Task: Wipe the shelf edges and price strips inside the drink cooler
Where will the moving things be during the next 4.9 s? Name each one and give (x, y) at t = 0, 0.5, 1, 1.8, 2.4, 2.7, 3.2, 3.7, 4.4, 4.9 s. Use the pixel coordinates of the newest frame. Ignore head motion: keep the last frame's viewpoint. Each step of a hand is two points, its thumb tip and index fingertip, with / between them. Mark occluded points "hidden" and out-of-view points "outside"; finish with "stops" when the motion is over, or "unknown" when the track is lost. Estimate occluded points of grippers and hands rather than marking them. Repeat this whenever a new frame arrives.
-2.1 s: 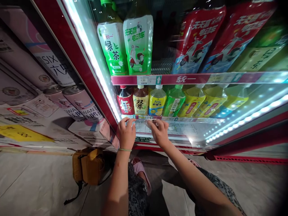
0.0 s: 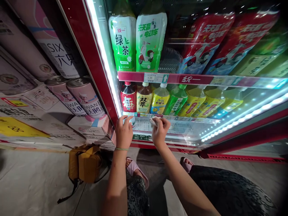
crumpled white wipe: (154, 121) (139, 120) (129, 129) (126, 132) (146, 123) (147, 127) (157, 126) (165, 129) (176, 123) (180, 128)
left hand: (129, 123)/(133, 117) (121, 124)/(126, 118) (118, 125)/(122, 119) (116, 126)/(120, 120) (128, 124)/(132, 121) (136, 124)/(138, 122) (143, 126)/(145, 125) (155, 129)/(157, 127) (162, 130)/(163, 127) (172, 131)/(173, 129)
right hand: (154, 122)/(152, 117) (140, 124)/(137, 119) (130, 129)/(126, 126) (127, 133)/(123, 130) (146, 128)/(142, 123) (150, 131)/(144, 127) (159, 129)/(155, 127) (167, 132)/(162, 130) (178, 129)/(173, 123) (183, 132)/(178, 129)

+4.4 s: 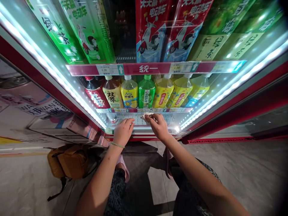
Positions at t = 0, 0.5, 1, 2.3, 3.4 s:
crumpled white wipe: (147, 116) (151, 121) (153, 119) (157, 114) (168, 120)
left hand: (133, 124)/(134, 121) (143, 124)/(144, 122) (144, 122)/(145, 120) (139, 119)/(139, 117) (155, 124)/(159, 119)
right hand: (149, 121)/(143, 116) (154, 123)/(150, 122) (156, 123)/(151, 121) (159, 120)/(154, 115) (171, 123)/(166, 119)

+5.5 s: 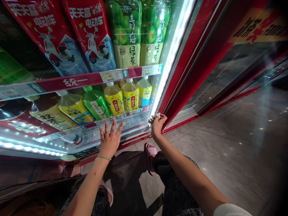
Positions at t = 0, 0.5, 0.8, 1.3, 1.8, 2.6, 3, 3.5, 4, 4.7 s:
crumpled white wipe: hidden (148, 121) (145, 120) (138, 119) (140, 119) (141, 119) (150, 116) (155, 118) (151, 120) (144, 120)
left hand: (120, 134)/(123, 124) (119, 135)/(124, 124) (119, 135)/(124, 124) (119, 135)/(124, 124) (119, 135)/(123, 124) (120, 135)/(124, 125) (124, 136)/(129, 127) (130, 133)/(135, 125) (131, 133)/(135, 126) (119, 134)/(122, 125)

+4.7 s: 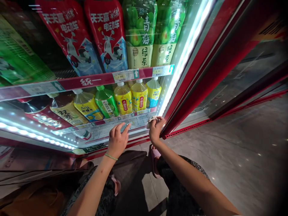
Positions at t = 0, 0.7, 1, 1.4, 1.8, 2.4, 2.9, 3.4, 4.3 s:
crumpled white wipe: (152, 121) (135, 119) (132, 126) (136, 125) (143, 124) (166, 115) (167, 117) (147, 124) (128, 124)
left hand: (126, 133)/(130, 124) (121, 134)/(125, 125) (121, 133)/(124, 124) (123, 133)/(126, 124) (130, 132)/(133, 123) (137, 130)/(140, 122) (137, 130)/(140, 122) (132, 131)/(136, 123) (110, 136)/(114, 128)
right hand: (154, 120)/(155, 118) (137, 123)/(135, 120) (134, 126)/(131, 126) (138, 125)/(136, 124) (145, 124)/(142, 123) (164, 118)/(164, 114) (167, 118)/(168, 116) (150, 124)/(149, 120) (131, 127)/(127, 124)

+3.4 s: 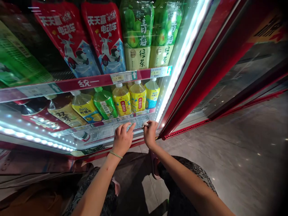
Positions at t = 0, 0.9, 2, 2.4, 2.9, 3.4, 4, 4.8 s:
crumpled white wipe: (146, 125) (127, 125) (105, 136) (99, 138) (106, 129) (111, 125) (113, 132) (137, 121)
left hand: (131, 132)/(135, 124) (109, 138)/(113, 130) (89, 143)/(93, 135) (84, 145)/(88, 137) (85, 144)/(87, 136) (89, 143)/(91, 135) (101, 141)/(105, 134) (121, 135)/(125, 128)
right hand: (149, 124)/(148, 121) (130, 128)/(126, 125) (108, 135)/(102, 133) (102, 137)/(98, 136) (105, 135)/(100, 134) (111, 134)/(103, 131) (118, 134)/(111, 131) (138, 127)/(132, 124)

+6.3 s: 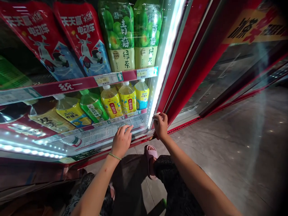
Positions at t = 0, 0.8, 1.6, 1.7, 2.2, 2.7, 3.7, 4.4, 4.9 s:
crumpled white wipe: (157, 116) (153, 119) (112, 131) (103, 134) (97, 137) (106, 134) (80, 141) (82, 143) (63, 146)
left hand: (130, 133)/(134, 126) (122, 134)/(126, 126) (81, 146)/(86, 138) (75, 148)/(81, 140) (67, 152)/(72, 143) (74, 148)/(80, 141) (85, 141)/(80, 141) (78, 146)/(83, 141) (59, 149)/(62, 144)
right hand: (155, 121)/(152, 118) (152, 122)/(150, 119) (113, 134)/(107, 132) (107, 135)/(101, 134) (98, 140)/(94, 139) (110, 137)/(101, 136) (94, 146)/(82, 139) (100, 137)/(93, 134) (99, 137)/(92, 135)

